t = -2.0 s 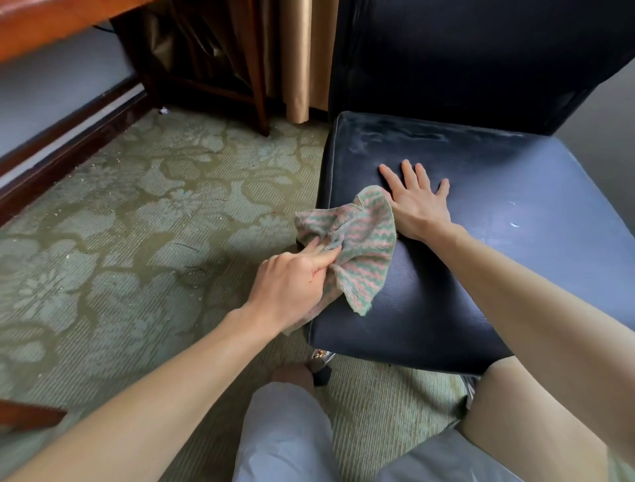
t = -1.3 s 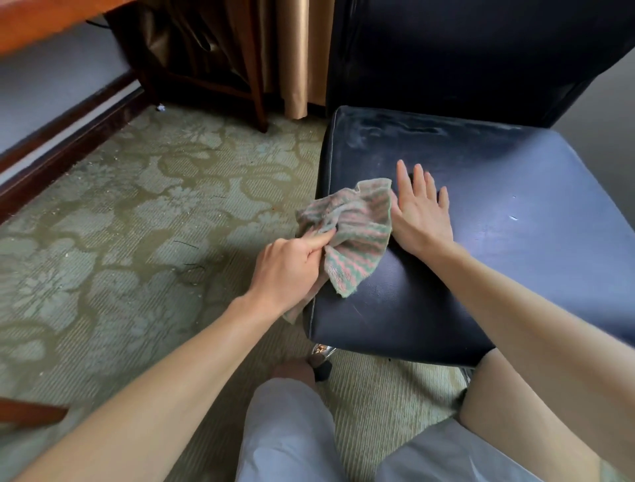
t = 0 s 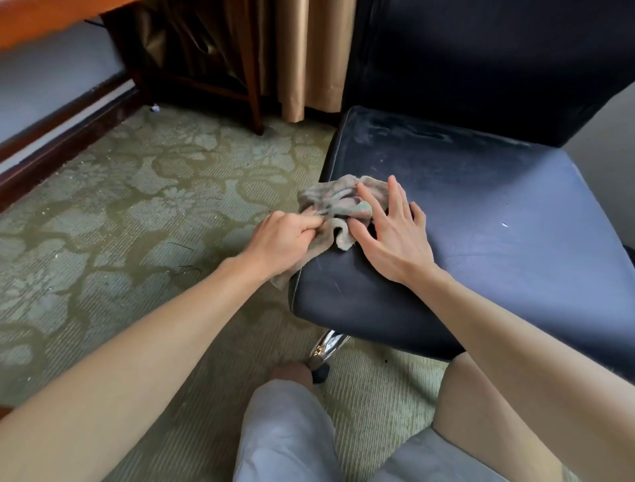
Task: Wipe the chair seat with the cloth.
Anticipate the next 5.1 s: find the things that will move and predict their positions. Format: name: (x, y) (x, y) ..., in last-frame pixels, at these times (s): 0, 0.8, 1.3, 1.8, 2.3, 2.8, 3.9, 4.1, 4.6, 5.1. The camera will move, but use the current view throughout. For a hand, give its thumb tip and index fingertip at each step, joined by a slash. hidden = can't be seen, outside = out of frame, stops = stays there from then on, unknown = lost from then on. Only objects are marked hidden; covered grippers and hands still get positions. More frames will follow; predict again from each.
striped cloth: (339, 207) (361, 173) (363, 243) (368, 225) (360, 138) (374, 149) (377, 137) (410, 135) (365, 128) (428, 135)
black leather swivel chair: (466, 194) (462, 175) (446, 179) (448, 180) (451, 172) (446, 154) stops
left hand: (314, 225)/(330, 224) (335, 179)/(349, 177) (345, 270)/(357, 259) (364, 239)/(367, 222) (344, 151)/(347, 152) (357, 160)/(365, 149) (361, 163)/(335, 109) (362, 166)/(326, 118) (360, 169)/(322, 142) (368, 162)/(336, 115)
right hand: (354, 217)/(361, 182) (373, 225)/(385, 183) (388, 205)/(395, 183) (393, 212)/(394, 188) (384, 206)/(388, 187) (388, 187)/(391, 160) (356, 130)/(352, 113) (399, 129)/(400, 116) (335, 123)/(328, 114) (411, 127)/(407, 116)

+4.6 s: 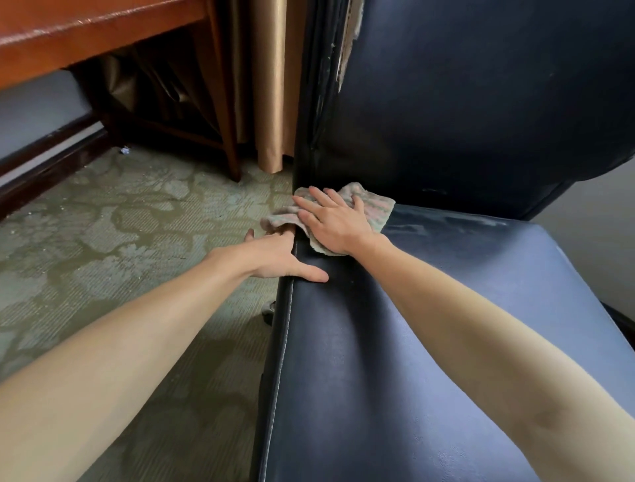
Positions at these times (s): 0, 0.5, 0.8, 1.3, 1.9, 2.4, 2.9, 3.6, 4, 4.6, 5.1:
striped cloth: (337, 215) (411, 225) (362, 216) (436, 227) (382, 220) (428, 228) (497, 236) (443, 226) (530, 236) (446, 223) (509, 234)
left hand: (327, 276)/(286, 228) (337, 270)/(303, 201) (358, 275)/(316, 210) (359, 278)/(316, 214) (365, 281)/(315, 214) (408, 282)/(363, 205) (415, 285)/(363, 209) (435, 280)/(381, 208) (443, 280)/(381, 210) (424, 280)/(375, 210) (426, 280)/(379, 210)
right hand: (301, 211)/(294, 196) (391, 217)/(387, 199) (341, 209)/(334, 187) (417, 223)/(410, 203) (365, 216)/(356, 196) (405, 219)/(397, 201) (478, 234)/(467, 213) (423, 219)/(411, 203) (519, 240)/(511, 230) (426, 216)/(419, 220) (486, 225)/(475, 230)

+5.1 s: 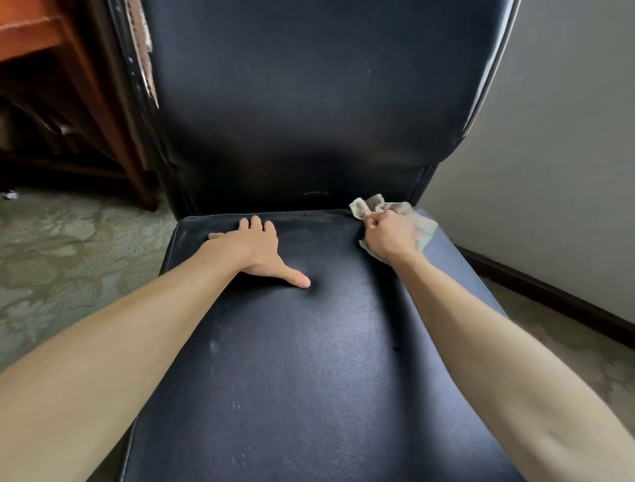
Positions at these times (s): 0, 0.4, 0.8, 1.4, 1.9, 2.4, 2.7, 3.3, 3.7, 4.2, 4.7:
striped cloth: (395, 224) (314, 224) (251, 230) (207, 245) (207, 281) (204, 349) (209, 350) (201, 369) (189, 383) (190, 376) (186, 388)
left hand: (311, 284)/(268, 220) (261, 265)/(238, 213) (186, 268)/(172, 244) (149, 281)/(161, 268) (137, 274)/(150, 259) (145, 285)/(164, 274) (150, 285)/(170, 275) (176, 299)/(176, 264) (176, 306)/(178, 269) (178, 308)/(178, 271) (176, 303)/(177, 271)
right hand: (373, 218)/(368, 225) (287, 216)/(284, 227) (226, 225)/(219, 219) (174, 249)/(162, 241) (157, 295)/(155, 291) (149, 376)/(147, 370) (154, 357)/(145, 346) (138, 380)/(159, 376) (139, 399)/(149, 399) (133, 380)/(143, 380) (114, 401)/(139, 397)

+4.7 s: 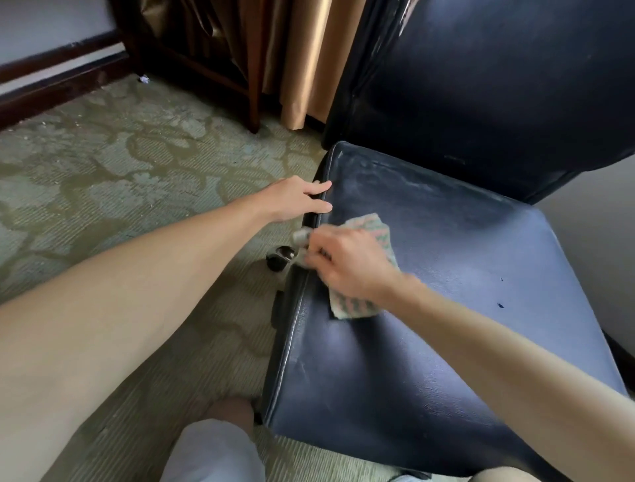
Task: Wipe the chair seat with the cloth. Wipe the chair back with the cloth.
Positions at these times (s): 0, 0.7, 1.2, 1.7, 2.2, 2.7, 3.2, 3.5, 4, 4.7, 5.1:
striped cloth: (352, 263) (344, 281) (350, 284) (346, 275) (369, 182) (416, 176) (528, 248) (562, 275) outside outside outside
black leather swivel chair: (432, 227) (432, 227) (432, 227) (432, 227) (432, 227) (435, 223) (428, 223) (425, 217) (389, 206) stops
left hand: (332, 205)/(331, 182) (328, 197)/(329, 181) (333, 195)/(333, 171) (340, 181)/(348, 177) (314, 160)/(326, 166) (342, 177)/(336, 158) (449, 233)/(435, 192) (507, 281)/(476, 225) (630, 208)/(603, 161) outside outside
right hand: (301, 252)/(315, 257) (306, 290)/(296, 277) (317, 295)/(305, 285) (314, 288)/(307, 290) (336, 172)/(327, 170) (392, 156)/(388, 159) (506, 223)/(496, 231) (549, 254)/(530, 255) outside outside outside

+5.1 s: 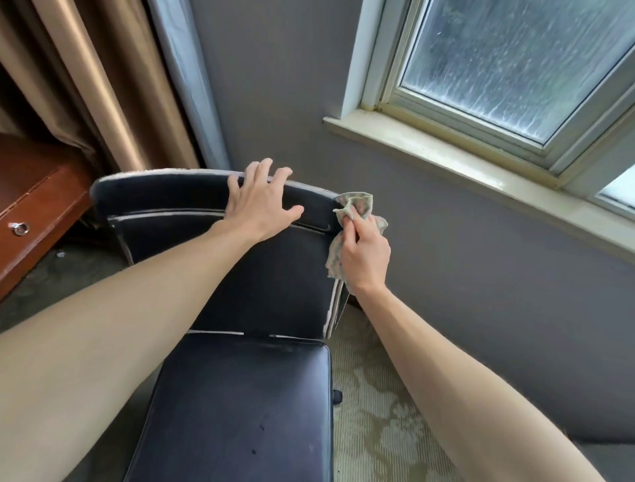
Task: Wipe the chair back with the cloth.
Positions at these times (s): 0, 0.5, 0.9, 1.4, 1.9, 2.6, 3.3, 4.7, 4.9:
striped cloth: (354, 235) (336, 207) (353, 220) (351, 224) (344, 218) (354, 223) (350, 222) (339, 216) (292, 196)
black leather swivel chair: (243, 333) (235, 303) (241, 306) (244, 309) (241, 314) (249, 321) (221, 315) (205, 303) (202, 308)
left hand: (300, 204)/(287, 171) (302, 191)/(293, 190) (303, 193)/(298, 192) (307, 195)/(302, 194) (305, 197)/(300, 179) (292, 192)/(286, 179) (289, 192)/(284, 185) (238, 185)/(240, 175) (238, 185)/(240, 172)
right hand: (349, 219)/(344, 207) (331, 186)/(326, 197) (354, 199)/(343, 199) (354, 200)/(344, 197) (342, 195)/(333, 194) (345, 194)/(338, 203) (340, 197)/(337, 195) (333, 192)/(326, 190) (267, 178)/(261, 175)

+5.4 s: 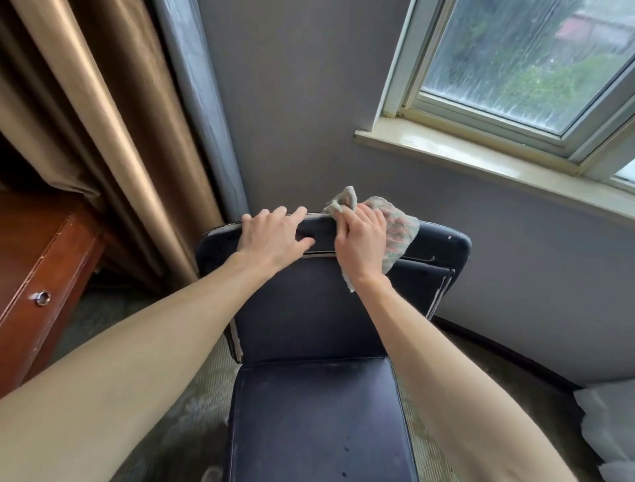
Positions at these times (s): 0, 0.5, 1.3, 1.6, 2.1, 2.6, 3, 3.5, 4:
striped cloth: (375, 229) (384, 230) (353, 226) (390, 232) (337, 227) (405, 233) (341, 228) (312, 232) (314, 229)
black leather swivel chair: (317, 356) (314, 354) (313, 355) (312, 355) (310, 354) (310, 353) (310, 357) (305, 360) (302, 357)
left hand: (312, 236)/(301, 212) (309, 236)/(298, 214) (301, 233)/(293, 211) (306, 233)/(292, 214) (296, 231)/(291, 210) (301, 234)/(287, 217) (283, 237)/(272, 204) (254, 238)/(248, 224) (249, 237)/(248, 224)
right hand: (346, 215)/(338, 215) (354, 218)/(345, 214) (324, 217)/(313, 214) (369, 211)/(360, 213) (306, 211)/(299, 217) (382, 210)/(371, 211) (310, 209)/(305, 214) (283, 218)/(273, 218) (281, 215)/(271, 216)

